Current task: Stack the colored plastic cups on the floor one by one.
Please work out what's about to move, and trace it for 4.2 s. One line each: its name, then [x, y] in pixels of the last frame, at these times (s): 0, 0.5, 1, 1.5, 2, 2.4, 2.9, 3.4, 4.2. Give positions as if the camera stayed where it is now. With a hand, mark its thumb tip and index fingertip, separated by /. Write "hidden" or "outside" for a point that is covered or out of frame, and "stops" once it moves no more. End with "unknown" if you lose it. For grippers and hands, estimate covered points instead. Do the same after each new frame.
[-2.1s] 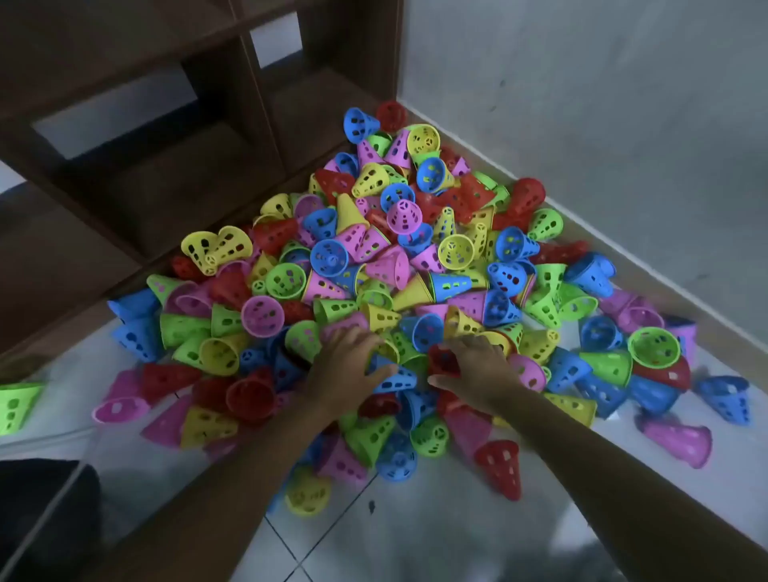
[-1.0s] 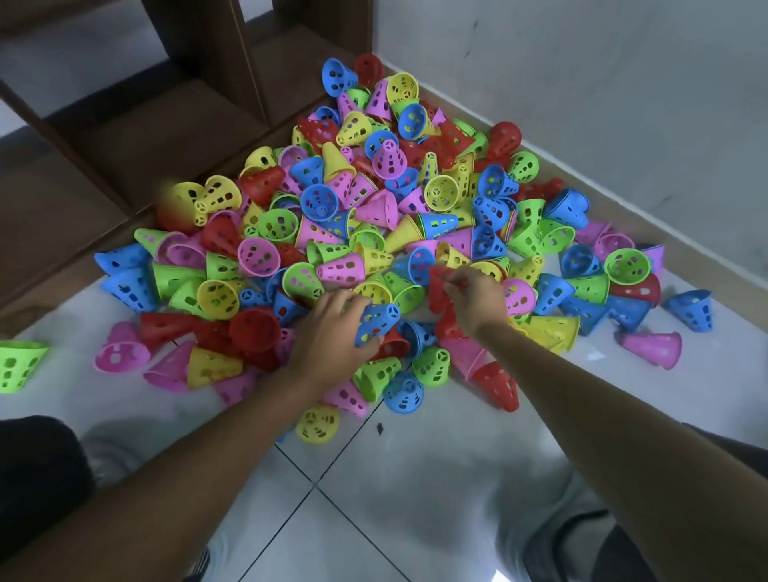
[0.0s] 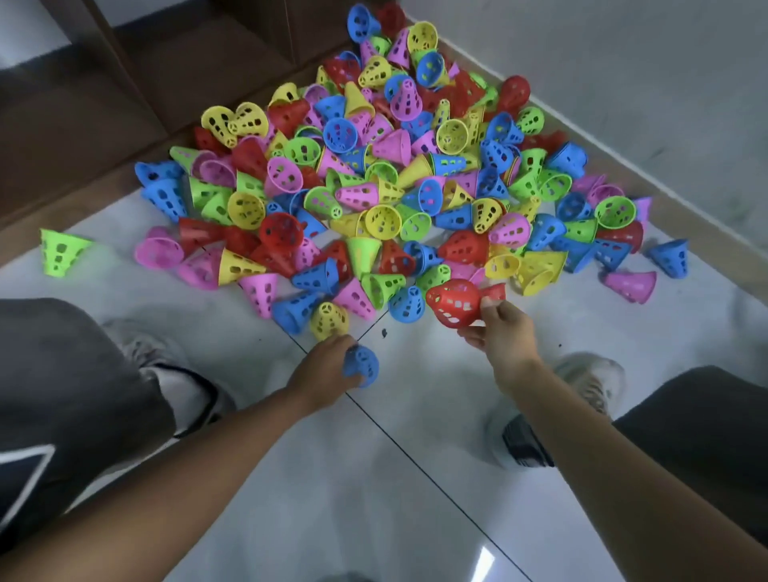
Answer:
red perforated cup: [456, 302] [392, 349] [370, 361] [355, 374] stops
green perforated cup: [62, 252] [62, 252] [62, 252] [62, 252] [62, 252] [61, 245] [69, 248] [84, 247] [309, 283]
blue perforated cup: [294, 312] [294, 312] [294, 312] [294, 312] [286, 316] [289, 317] [290, 318] [294, 313] [373, 299]
yellow perforated cup: [329, 320] [329, 320] [329, 320] [329, 320] hidden hidden hidden [316, 341] [385, 344]
left hand: [362, 378]/[357, 357] [336, 355]/[332, 329] [304, 341]/[298, 320] [252, 330]/[246, 315] [119, 293]/[100, 272] [79, 270]/[46, 229] [74, 275]/[53, 227] [81, 256]/[59, 259] [296, 348]/[305, 301]
right hand: [487, 301]/[474, 305] [425, 349]/[411, 353] [394, 356]/[387, 364] [365, 316]/[363, 317] [277, 334]/[292, 294] [292, 338]/[287, 295] [292, 343]/[288, 298] [298, 347]/[299, 302] [361, 332]/[382, 279]

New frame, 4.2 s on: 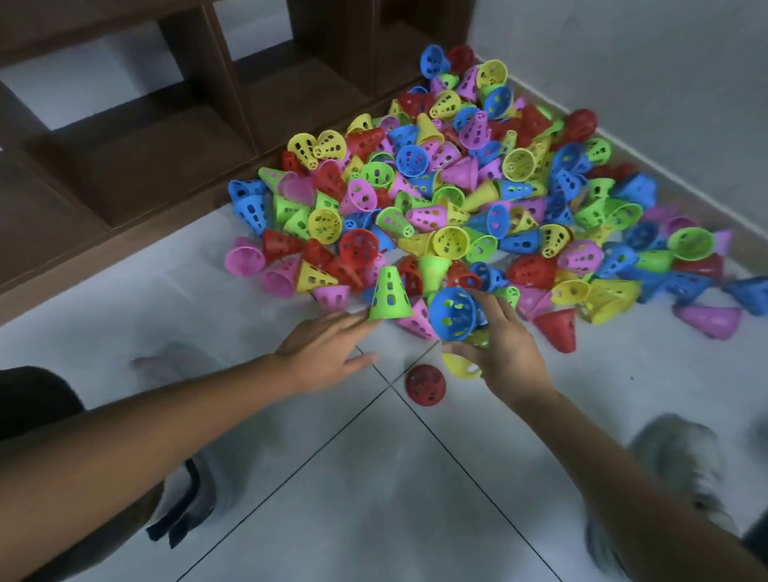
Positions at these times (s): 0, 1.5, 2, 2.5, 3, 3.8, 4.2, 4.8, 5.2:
green perforated cup: [389, 295] [429, 399] [429, 399] [429, 399] [429, 399] [429, 399] hidden hidden hidden
blue perforated cup: [454, 313] [484, 361] [484, 364] [499, 402] [339, 386] [427, 372] [424, 396] [424, 396] hidden
yellow perforated cup: [463, 359] [494, 415] [514, 469] outside outside [511, 400] [479, 377] [431, 384] [422, 392]
left hand: [378, 356]/[386, 312] [399, 438]/[398, 381] [482, 423]/[482, 372] [555, 420]/[534, 384] [402, 450]/[342, 375] [426, 372]/[409, 355] [417, 378]/[408, 367] [339, 315]/[337, 303] [333, 305]/[335, 282]
right hand: [443, 345]/[464, 294] [472, 389]/[491, 352] [504, 393]/[473, 361] [575, 442]/[519, 369] [600, 431]/[581, 388] [492, 375]/[490, 352] [471, 368]/[470, 338] [428, 376]/[432, 349] [415, 365]/[426, 350]

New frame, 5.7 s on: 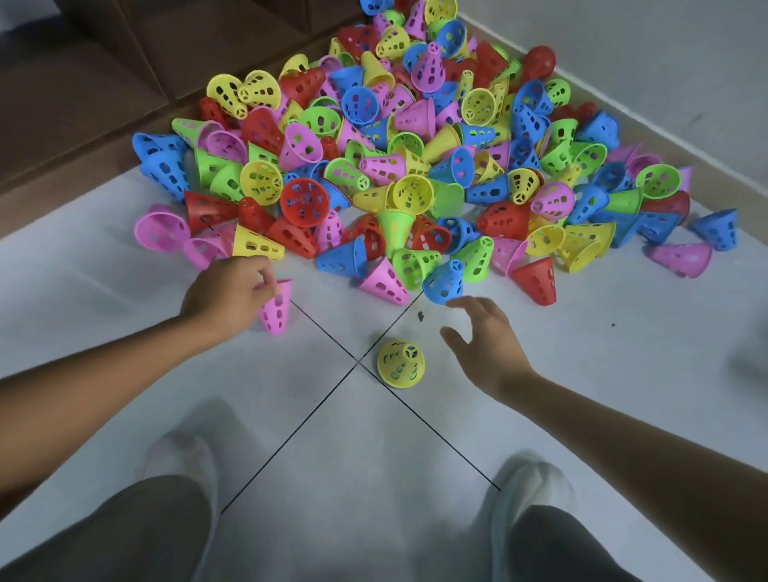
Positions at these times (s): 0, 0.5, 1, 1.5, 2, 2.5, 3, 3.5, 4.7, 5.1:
pink perforated cup: [276, 306] [388, 310] [402, 350] [402, 371] [402, 371] [402, 371] hidden hidden hidden hidden
green perforated cup: [414, 266] [415, 267] [435, 267] [458, 270] [390, 321] [402, 334] [392, 348] hidden hidden hidden
blue perforated cup: [444, 282] [434, 287] [444, 304] [463, 313] [418, 348] [486, 342] [446, 337] [399, 351] [384, 356] [384, 356]
pink perforated cup: [385, 282] [385, 282] [385, 282] [385, 282] [385, 282] [385, 282] [385, 282] [385, 282] [383, 280] [367, 279]
pink perforated cup: [508, 253] [508, 253] [508, 253] [508, 253] [508, 253] [508, 253] [508, 253] [508, 253] [487, 245] [495, 272]
left hand: [272, 287]/[266, 292] [365, 297]/[363, 301] [377, 347]/[378, 358] [396, 312]/[388, 296] [399, 294]/[409, 301] [411, 348]/[402, 306] [399, 360]/[408, 325] [352, 322]/[354, 302] [373, 278]/[358, 273] [355, 281]/[335, 287]
right hand: [446, 328]/[449, 302] [429, 297]/[412, 258] [451, 306]/[450, 281] [466, 320]/[473, 290] [428, 353]/[418, 324] [489, 358]/[519, 329] [451, 350]/[465, 315] [419, 363]/[408, 319] [475, 267]/[483, 244] [474, 270]/[483, 253]

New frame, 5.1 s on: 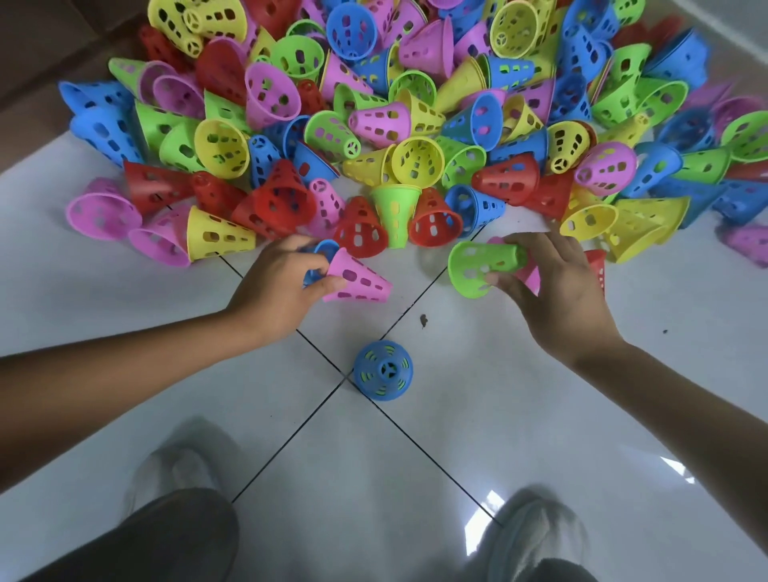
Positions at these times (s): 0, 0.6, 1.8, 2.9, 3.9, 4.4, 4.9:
green perforated cup: [482, 266] [391, 386] [380, 425] hidden hidden hidden hidden
pink perforated cup: [356, 278] [306, 344] [383, 381] [376, 423] hidden hidden hidden
blue perforated cup: [319, 262] [265, 358] [323, 407] [379, 382] [372, 421] hidden hidden
pink perforated cup: [521, 271] [437, 343] [463, 362] [486, 331] [385, 348] [384, 379] [384, 379]
left hand: [341, 281]/[315, 291] [294, 349]/[274, 371] [338, 378]/[345, 392] [387, 406]/[376, 327] [374, 385]/[363, 353] [369, 318]/[359, 297] [373, 257]/[363, 205]
right hand: [492, 274]/[506, 248] [402, 392]/[412, 336] [431, 383]/[440, 347] [518, 338]/[513, 317] [466, 355]/[449, 353] [478, 303]/[466, 297] [451, 248]/[464, 203]

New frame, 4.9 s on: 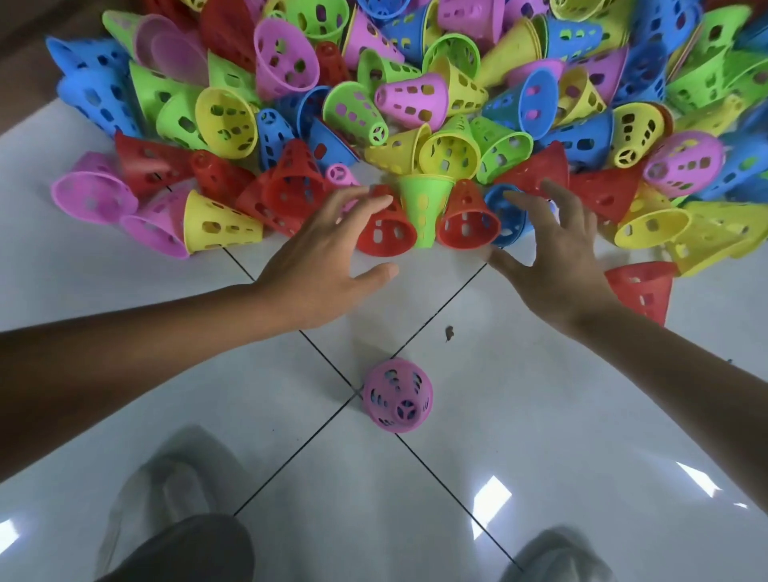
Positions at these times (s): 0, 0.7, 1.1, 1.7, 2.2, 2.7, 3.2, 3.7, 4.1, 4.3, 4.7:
red perforated cup: [385, 224] [380, 246] [392, 273] [415, 423] [417, 477] [389, 549] [389, 549] [389, 549] hidden hidden hidden
red perforated cup: [467, 217] [471, 233] [492, 246] [525, 332] [517, 392] [481, 408] [436, 461] [364, 427] [388, 463] stops
blue perforated cup: [508, 214] [509, 219] [516, 269] [512, 369] [502, 420] [481, 434] [452, 477] [502, 433] [501, 424] [491, 425] [446, 389]
left hand: [396, 264]/[387, 198] [388, 256]/[396, 225] [394, 266]/[413, 237] [392, 459]/[419, 408] [376, 475]/[395, 446] [393, 463]/[392, 393] [396, 469]/[395, 398] [343, 412]/[329, 376] [374, 437]/[361, 397] [351, 445]/[345, 414] [325, 429]/[326, 409]
right hand: [487, 253]/[506, 200] [495, 228]/[498, 218] [515, 251]/[507, 261] [539, 346]/[515, 356] [535, 407]/[506, 416] [501, 425]/[481, 444] [459, 487]/[449, 495] [486, 529]/[502, 437] [492, 475]/[547, 390] [475, 486]/[506, 408] [431, 453]/[452, 405]

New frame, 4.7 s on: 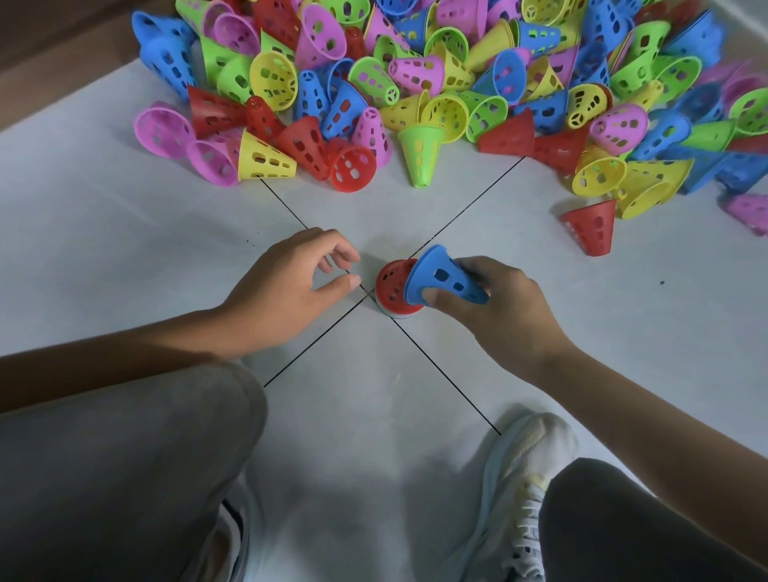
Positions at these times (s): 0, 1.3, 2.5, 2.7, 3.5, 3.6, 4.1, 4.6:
blue perforated cup: [440, 278] [401, 295] [401, 295] [401, 295] [401, 295] [401, 295] [401, 295] hidden
red perforated cup: [352, 166] [352, 166] [347, 183] [348, 202] [350, 234] [349, 237] [362, 251] [344, 253]
red perforated cup: [304, 145] [304, 145] [324, 205] [324, 226] [305, 221] [304, 221] [322, 238] [309, 257]
green cup with yellow lining: [420, 152] [420, 152] [448, 201] [472, 212] [489, 301] [484, 311] [450, 341] [453, 357]
green cup with yellow lining: [444, 116] [444, 116] [459, 138] [462, 141] [412, 235] [413, 243] [414, 256] [404, 282]
left hand: [353, 277]/[354, 263] [334, 172]/[328, 125] [334, 164]/[321, 183] [330, 186]/[322, 203] [335, 211]/[320, 230] [334, 213]/[321, 231] [347, 229]/[332, 246] [327, 232]/[311, 250]
right hand: [432, 287]/[446, 267] [424, 152]/[438, 103] [442, 175]/[460, 142] [477, 180]/[474, 160] [508, 257]/[439, 255] [499, 270]/[435, 263] [457, 321]/[422, 296] [446, 339]/[436, 313]

